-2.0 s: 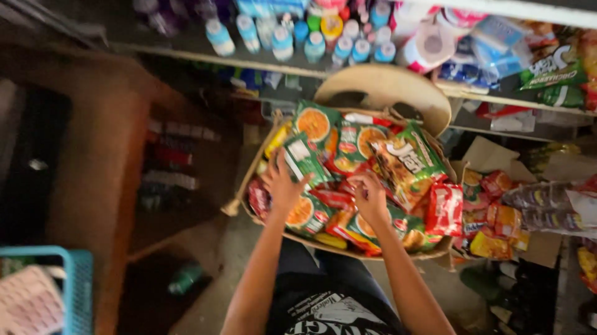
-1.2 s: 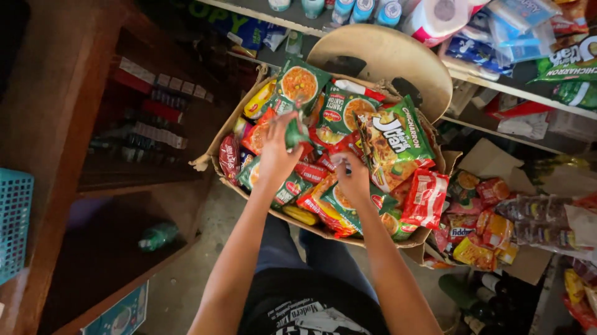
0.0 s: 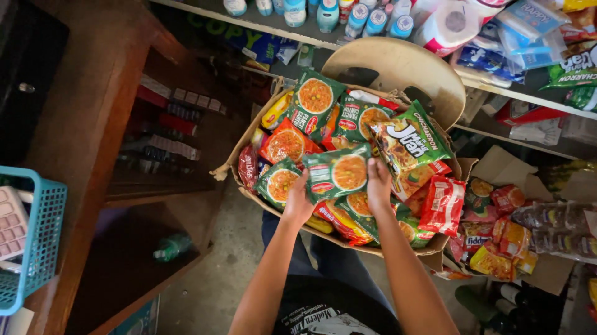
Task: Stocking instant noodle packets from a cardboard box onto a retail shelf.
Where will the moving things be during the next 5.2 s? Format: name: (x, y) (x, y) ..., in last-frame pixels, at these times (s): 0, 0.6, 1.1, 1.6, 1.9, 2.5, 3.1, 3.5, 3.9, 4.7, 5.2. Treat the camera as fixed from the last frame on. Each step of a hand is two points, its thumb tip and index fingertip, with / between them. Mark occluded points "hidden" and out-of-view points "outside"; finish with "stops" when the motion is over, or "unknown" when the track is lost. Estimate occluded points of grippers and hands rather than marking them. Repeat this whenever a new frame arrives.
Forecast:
dark green noodle packet: (338, 173) (329, 195) (309, 160) hidden hidden hidden hidden hidden hidden hidden hidden
dark green noodle packet: (281, 184) (281, 184) (281, 184) hidden hidden hidden hidden hidden hidden (287, 170) (314, 113)
left hand: (304, 170)/(318, 167) (289, 169)/(291, 155) (300, 142)/(305, 132) outside outside outside outside outside (342, 93)/(356, 70) (286, 168)/(277, 156) (281, 114)/(285, 108)
right hand: (371, 160)/(368, 162) (342, 162)/(340, 154) (349, 156)/(340, 146) outside unknown

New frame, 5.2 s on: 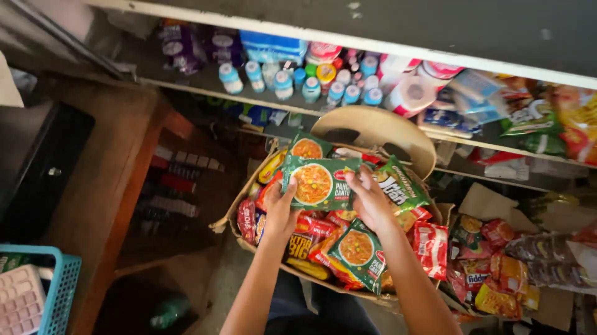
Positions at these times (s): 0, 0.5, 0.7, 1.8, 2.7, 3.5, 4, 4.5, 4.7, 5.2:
dark green noodle packet: (322, 183) (400, 72) outside outside hidden hidden hidden outside stops
orange noodle packet: (271, 194) (271, 194) (271, 194) (271, 194) (271, 194) (268, 165) (294, 118) hidden outside outside
left hand: (294, 181)/(296, 176) (324, 60)/(328, 58) outside outside (299, 224)/(299, 206) (290, 203)/(278, 188) (279, 129)/(282, 118) outside outside outside
right hand: (352, 172)/(349, 161) (408, 93)/(424, 67) outside outside (346, 171)/(339, 165) (303, 181)/(305, 177) (354, 129)/(348, 118) outside outside outside

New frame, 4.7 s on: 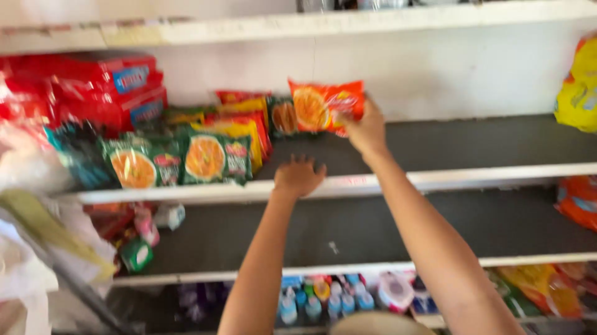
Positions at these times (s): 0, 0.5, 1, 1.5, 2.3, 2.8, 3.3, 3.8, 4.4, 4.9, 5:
orange noodle packet: (326, 107) (300, 121) (279, 100) stops
dark green noodle packet: (347, 324) (347, 324) (347, 324) (347, 324) (338, 311) (332, 307) (318, 284) (325, 110) (290, 123) stops
green chicharron snack bag: hidden hidden hidden hidden (381, 309) (373, 317) stops
left hand: (322, 163)/(308, 159) (334, 167)/(310, 147) (314, 138)/(313, 128) (331, 321)/(334, 304) (337, 331)/(334, 329) (302, 315)/(303, 308) (312, 303)/(301, 275) (310, 169)/(293, 145) (315, 167)/(293, 145) (307, 162)/(289, 144) (306, 160)/(291, 149)
right hand: (334, 112)/(348, 95) (305, 125)/(316, 110) (320, 114)/(313, 110) (371, 310)/(366, 306) outside/(362, 318) (352, 313)/(353, 293) (340, 286)/(357, 246) (337, 122)/(351, 101) (294, 133)/(303, 107) (299, 138)/(273, 124) (302, 139)/(273, 123)

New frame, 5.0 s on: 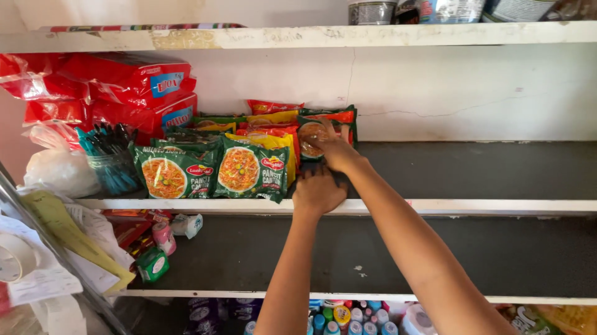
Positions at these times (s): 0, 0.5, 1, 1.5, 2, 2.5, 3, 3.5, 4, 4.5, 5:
dark green noodle packet: outside outside outside outside outside (377, 250) (356, 128) (324, 137) (321, 123) hidden hidden
left hand: (342, 183)/(324, 168) (331, 179)/(328, 165) outside outside outside (354, 281)/(351, 263) (330, 174)/(317, 168) (332, 180)/(320, 163) (324, 168)/(323, 153) outside outside
right hand: (334, 158)/(305, 139) (380, 233)/(369, 221) outside outside outside (392, 272)/(400, 253) (364, 139)/(379, 127) (336, 139)/(353, 108) (362, 203)/(349, 194) outside outside

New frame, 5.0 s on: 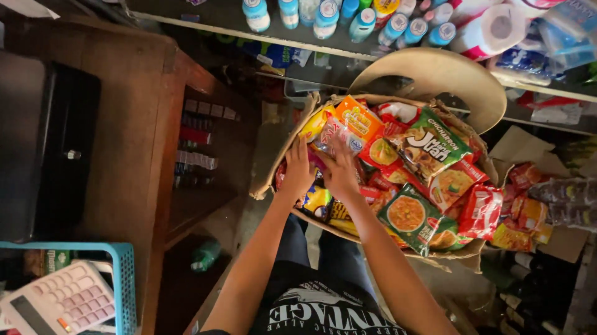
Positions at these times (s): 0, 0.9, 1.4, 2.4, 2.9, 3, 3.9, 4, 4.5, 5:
yellow noodle packet: (315, 124) (354, 148) (390, 162) hidden hidden hidden hidden hidden hidden hidden
dark green noodle packet: (411, 219) (411, 219) (411, 219) (411, 219) (411, 219) (411, 219) (411, 219) (411, 219) (409, 207) (445, 141)
left hand: (311, 162)/(301, 134) (340, 188)/(351, 175) (363, 159)/(361, 143) unknown
right hand: (327, 171)/(316, 153) (390, 142)/(358, 140) (417, 139)/(395, 121) unknown

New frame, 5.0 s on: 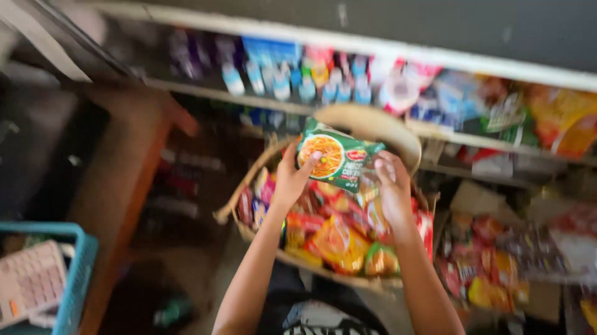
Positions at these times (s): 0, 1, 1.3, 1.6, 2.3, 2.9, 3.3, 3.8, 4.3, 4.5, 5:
dark green noodle packet: (338, 156) outside outside outside outside outside outside outside outside hidden hidden
light green noodle packet: (382, 260) hidden hidden hidden (378, 247) (363, 218) (297, 192) (316, 142) outside outside outside
red and white snack packet: (423, 233) hidden hidden hidden (407, 219) (400, 188) (333, 184) (313, 198) (313, 198) hidden hidden
left hand: (321, 156)/(314, 144) (297, 24)/outside (294, 17)/outside (317, 144)/(318, 110) (375, 251)/(368, 225) (352, 215)/(345, 203) (286, 201)/(281, 199) (288, 134)/(290, 126) outside outside (303, 1)/outside
right hand: (376, 163)/(375, 155) outside outside (391, 130)/(391, 113) (388, 239)/(419, 214) (394, 212)/(408, 202) (343, 208)/(341, 198) (325, 144)/(333, 121) outside outside outside

